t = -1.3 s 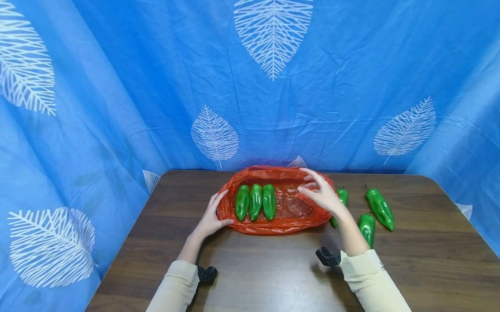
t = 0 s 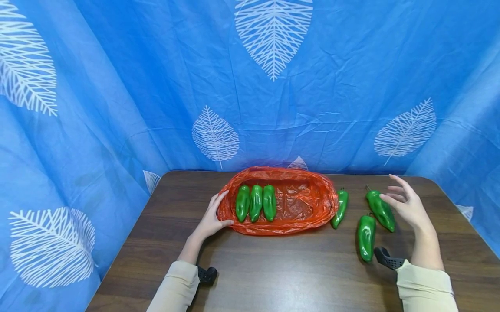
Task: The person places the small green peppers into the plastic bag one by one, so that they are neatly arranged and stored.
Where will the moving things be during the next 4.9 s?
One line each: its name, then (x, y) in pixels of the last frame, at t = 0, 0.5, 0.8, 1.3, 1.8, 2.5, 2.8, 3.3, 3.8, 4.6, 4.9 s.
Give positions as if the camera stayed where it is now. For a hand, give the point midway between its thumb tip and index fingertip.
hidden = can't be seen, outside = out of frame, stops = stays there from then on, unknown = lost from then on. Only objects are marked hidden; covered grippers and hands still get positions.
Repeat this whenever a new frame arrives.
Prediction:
small green pepper: (380, 209) (380, 209) (380, 209) (380, 209) (381, 209) (384, 204) (381, 201) (361, 196) (327, 204) (293, 206) (287, 205)
right hand: (389, 184) (389, 195) (383, 199) (379, 203) (380, 204) (386, 196) (386, 195) (368, 193) (332, 199) (295, 202) (288, 200)

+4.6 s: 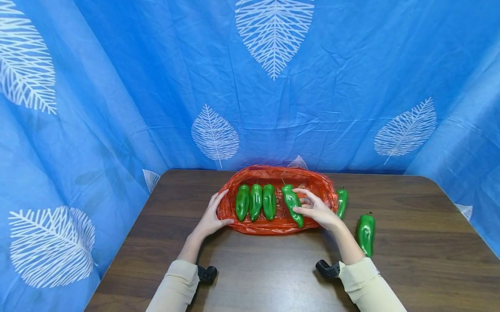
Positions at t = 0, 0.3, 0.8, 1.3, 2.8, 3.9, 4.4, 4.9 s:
small green pepper: (293, 205) (287, 204) (283, 201) stops
right hand: (295, 201) (288, 199) (284, 196) (282, 195) (294, 190) (362, 200) (373, 220) (368, 227)

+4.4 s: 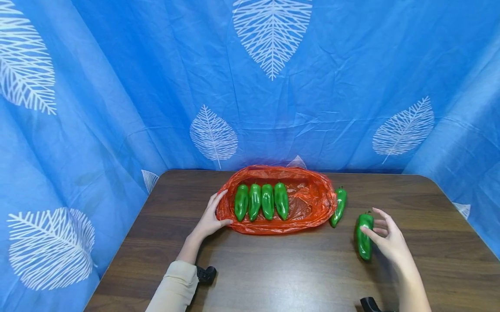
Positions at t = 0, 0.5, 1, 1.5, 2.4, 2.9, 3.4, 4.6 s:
small green pepper: (364, 236) (364, 236) (363, 236) (362, 236) (359, 231) (344, 216) (318, 206) (296, 203)
right hand: (372, 219) (367, 227) (362, 226) (361, 225) (361, 219) (346, 206) (317, 198) (294, 195)

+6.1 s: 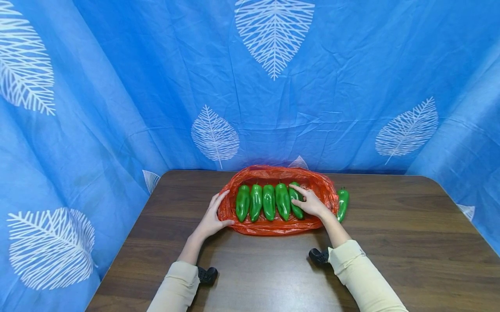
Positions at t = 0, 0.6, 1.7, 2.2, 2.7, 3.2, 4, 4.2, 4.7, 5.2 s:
small green pepper: (342, 205) (342, 205) (342, 205) (341, 209) (345, 211) (347, 211) (344, 196) (335, 198) (317, 205) (307, 200)
right hand: (293, 193) (304, 185) (344, 194) (341, 201) (344, 204) (348, 203) (343, 191) (335, 193) (316, 199) (306, 194)

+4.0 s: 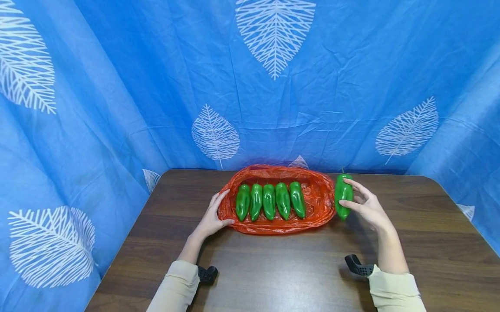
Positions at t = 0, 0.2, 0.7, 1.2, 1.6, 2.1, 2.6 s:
small green pepper: (344, 196) (335, 198) (317, 204) (307, 199) stops
right hand: (344, 191) (336, 193) (316, 199) (306, 194) stops

